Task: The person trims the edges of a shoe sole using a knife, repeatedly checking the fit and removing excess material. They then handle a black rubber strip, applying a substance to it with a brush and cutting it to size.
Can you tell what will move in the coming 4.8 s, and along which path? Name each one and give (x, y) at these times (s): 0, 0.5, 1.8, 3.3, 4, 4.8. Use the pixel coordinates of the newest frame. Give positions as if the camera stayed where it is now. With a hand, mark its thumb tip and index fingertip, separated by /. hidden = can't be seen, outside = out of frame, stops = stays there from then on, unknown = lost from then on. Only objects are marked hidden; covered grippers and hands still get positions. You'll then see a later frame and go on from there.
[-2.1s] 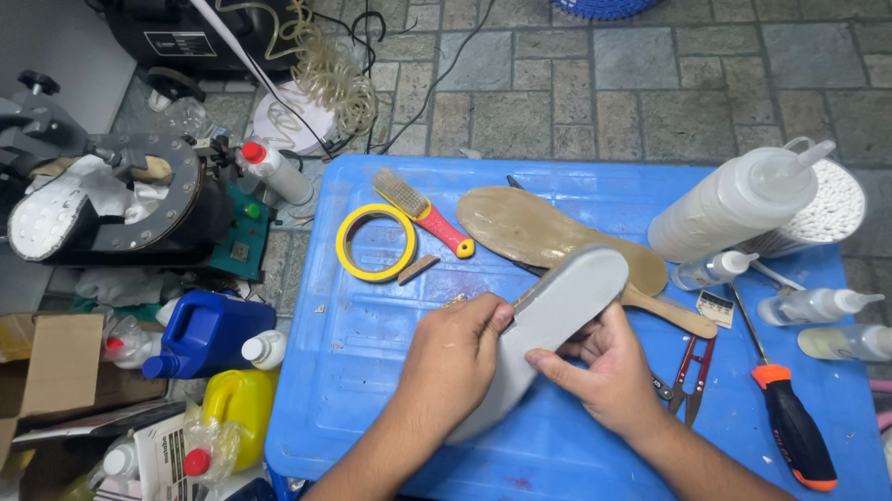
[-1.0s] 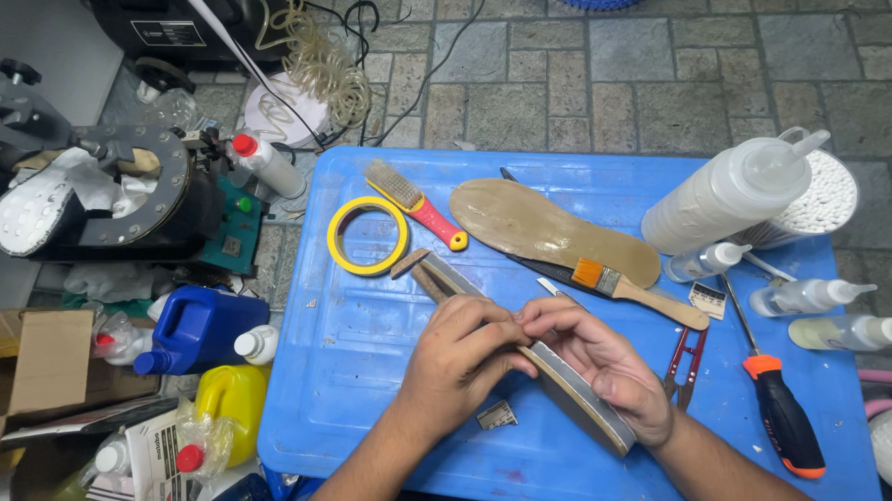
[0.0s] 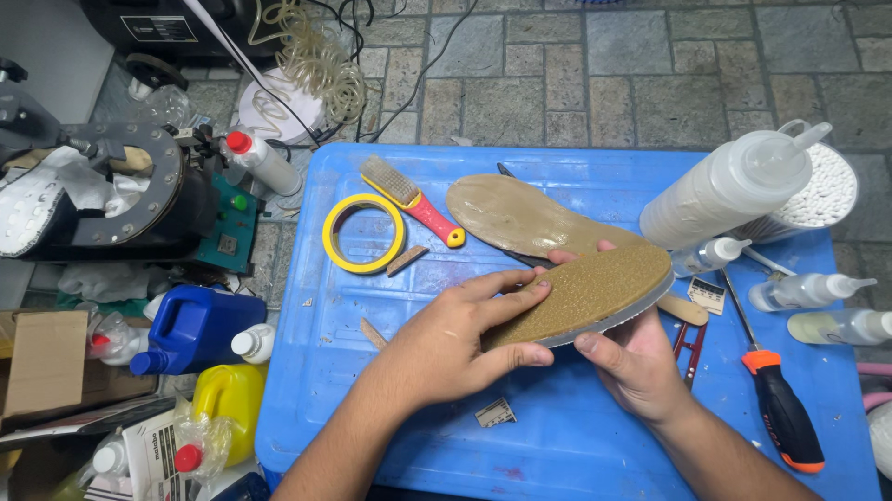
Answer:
grey and tan layered shoe sole: (557, 305) (555, 303) (554, 291) (550, 322) (583, 303) (582, 305)
left hand: (544, 364)/(543, 289) (543, 345)/(550, 285) (460, 345)/(471, 289) (555, 349)/(555, 287) (539, 344)/(559, 310) (523, 333)/(544, 318)
right hand: (583, 341)/(603, 242) (582, 319)/(592, 250) (650, 281)/(637, 245) (558, 329)/(581, 247) (557, 343)/(615, 236) (551, 344)/(610, 240)

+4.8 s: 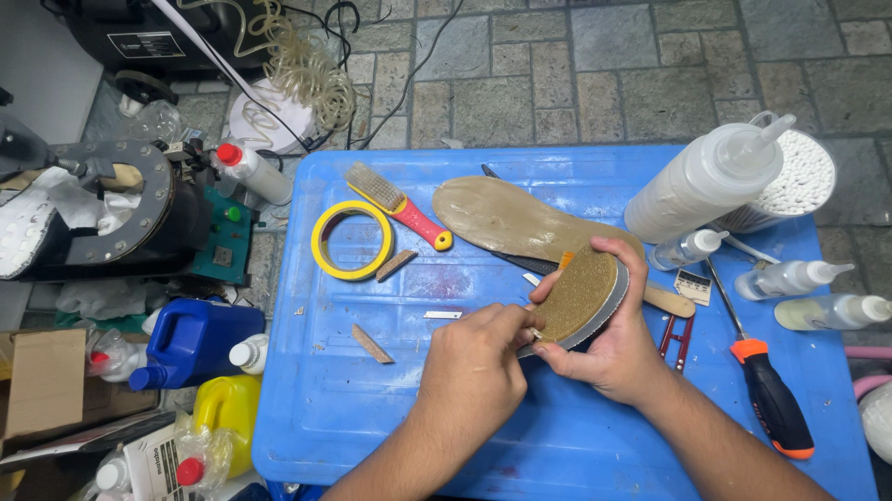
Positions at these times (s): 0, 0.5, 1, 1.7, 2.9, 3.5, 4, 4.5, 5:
grey and tan layered shoe sole: (569, 309) (560, 304) (571, 308) (577, 312) (585, 295) (579, 304) (583, 306) (542, 337) (434, 326)
grey utility knife: (532, 280) (532, 280) (532, 280) (532, 280) (532, 280) (532, 280) (532, 280) (532, 280) (563, 304)
left hand: (511, 339)/(530, 323) (526, 348)/(522, 322) (532, 368)/(521, 312) (523, 359)/(524, 311) (530, 335)/(531, 320) (500, 336)/(501, 329) (512, 357)/(509, 337) (549, 353)/(529, 347) (441, 338)/(422, 325)
right hand: (540, 349)/(594, 242) (539, 335)/(603, 228) (536, 364)/(524, 282) (539, 351)/(531, 288) (544, 344)/(544, 283) (519, 344)/(530, 292) (527, 352)/(536, 292) (533, 379)/(518, 300) (563, 333)/(573, 318)

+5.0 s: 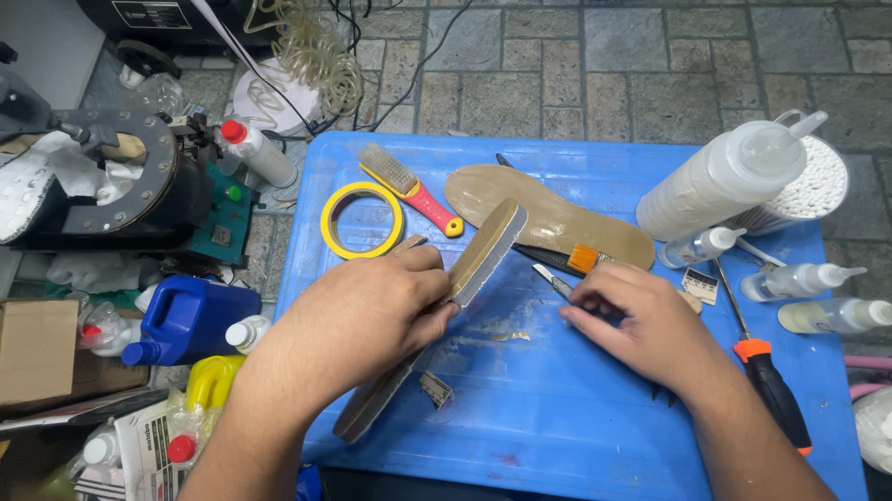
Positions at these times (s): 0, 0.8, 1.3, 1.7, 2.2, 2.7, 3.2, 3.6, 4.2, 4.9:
grey and tan layered shoe sole: (443, 306) (463, 321) (464, 316) stops
grey utility knife: (567, 292) (634, 326) (627, 334) (644, 334) (654, 329) (636, 361) (631, 375) (632, 380) (636, 382) (648, 386)
left hand: (450, 318)/(431, 306) (462, 312)/(466, 303) (486, 350)/(496, 328) (508, 362)/(504, 309) (503, 357)/(501, 325) (500, 353)/(495, 343) stops
right hand: (567, 321)/(577, 307) (616, 323)/(610, 293) (638, 322)/(623, 266) (622, 335)/(576, 296) (587, 329)/(578, 314) (561, 357)/(559, 341) (559, 363)/(554, 340) (557, 369)/(554, 348) (561, 372)/(556, 349) (567, 374)/(562, 351)

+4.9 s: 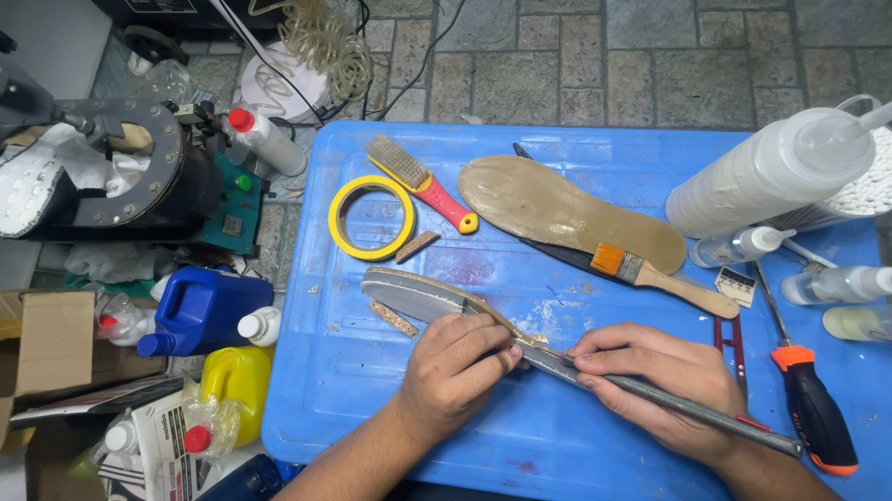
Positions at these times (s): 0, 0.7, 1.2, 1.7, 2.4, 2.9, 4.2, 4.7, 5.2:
grey and tan layered shoe sole: (484, 320) (484, 320) (484, 320) (482, 321) (482, 321) (485, 322) (485, 326) (488, 336) (515, 378)
grey utility knife: (680, 404) (702, 413) (724, 419) (744, 394) (647, 395) (658, 406) (653, 381) (648, 471) (648, 471)
left hand: (520, 360)/(510, 356) (517, 360)/(510, 356) (516, 360)/(509, 356) (515, 364)/(512, 345) (512, 365)/(516, 341) (512, 367)/(516, 346) (528, 364)/(525, 336) (514, 374)/(518, 352) (509, 453)/(487, 325)
right hand: (590, 386)/(585, 362) (603, 392)/(598, 366) (611, 395)/(606, 371) (628, 378)/(628, 356) (562, 373)/(561, 351) (572, 384)/(566, 358) (634, 361)/(608, 333) (570, 375)/(530, 340) (479, 406)/(500, 292)

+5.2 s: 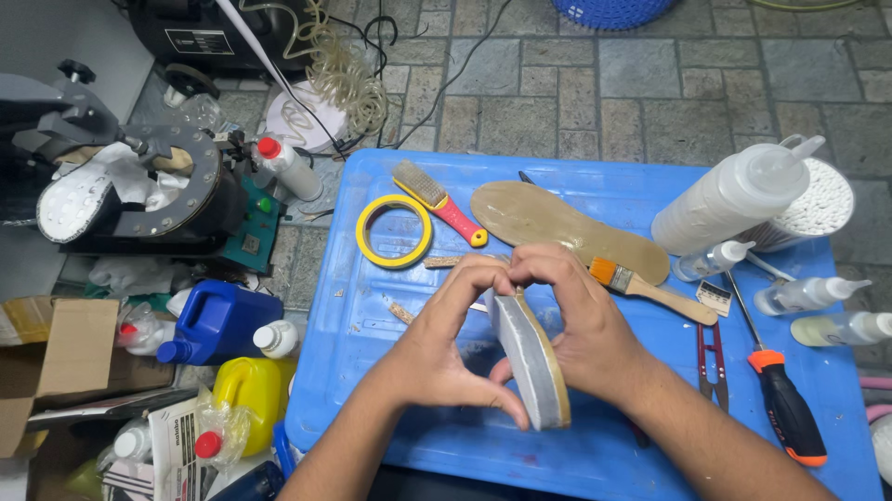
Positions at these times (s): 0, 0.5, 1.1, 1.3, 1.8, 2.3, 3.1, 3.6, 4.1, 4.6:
grey and tan layered shoe sole: (523, 348) (496, 344) (453, 323) (454, 322) (458, 288) (457, 277) (484, 258) (490, 278) (506, 275) (527, 308)
left hand: (516, 413)/(500, 299) (531, 376)/(498, 292) (508, 351)/(452, 286) (509, 350)/(454, 286) (489, 333)/(457, 246) (432, 298)/(471, 261) (520, 306)/(470, 228) (514, 324)/(472, 247) (537, 336)/(465, 248) (537, 323)/(546, 299)
right hand: (489, 378)/(511, 273) (499, 357)/(512, 282) (460, 351)/(486, 276) (460, 341)/(486, 276) (486, 311)/(483, 255) (474, 307)/(491, 280) (515, 225)/(490, 247) (513, 224)/(480, 260) (517, 227)/(492, 249) (579, 318)/(541, 292)

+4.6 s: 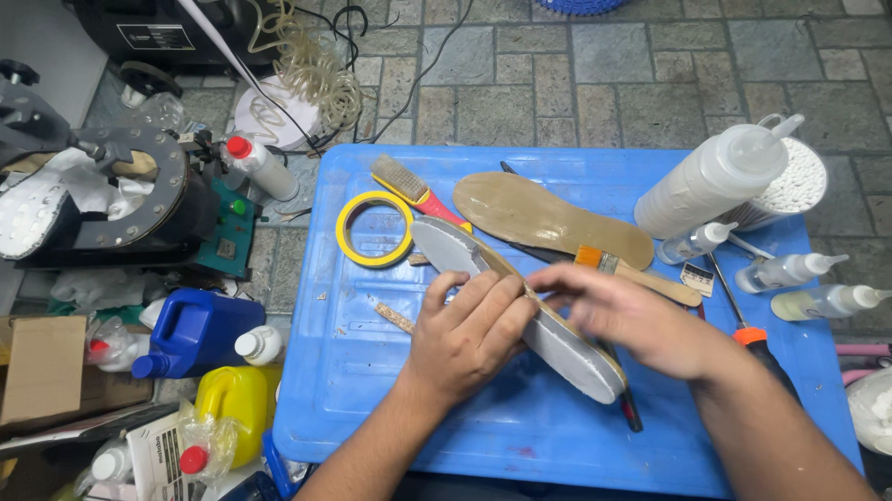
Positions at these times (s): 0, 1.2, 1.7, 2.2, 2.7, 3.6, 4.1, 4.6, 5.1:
grey and tan layered shoe sole: (516, 306) (569, 228) (583, 228) (589, 244) (570, 222) (599, 276) (586, 246) (600, 236) (610, 268)
left hand: (527, 321)/(535, 296) (555, 323)/(508, 241) (521, 278)/(522, 249) (510, 270)/(527, 260) (533, 296)/(515, 236) (506, 281)/(525, 257) (519, 313)/(519, 249) (519, 298)/(523, 244) (510, 288)/(538, 264)
right hand: (568, 314)/(529, 289) (542, 286)/(529, 316) (540, 287)/(527, 307) (523, 300)/(517, 299) (547, 277)/(525, 291) (517, 317)/(506, 304) (537, 309)/(523, 297) (537, 297)/(515, 313) (526, 320)/(508, 300)

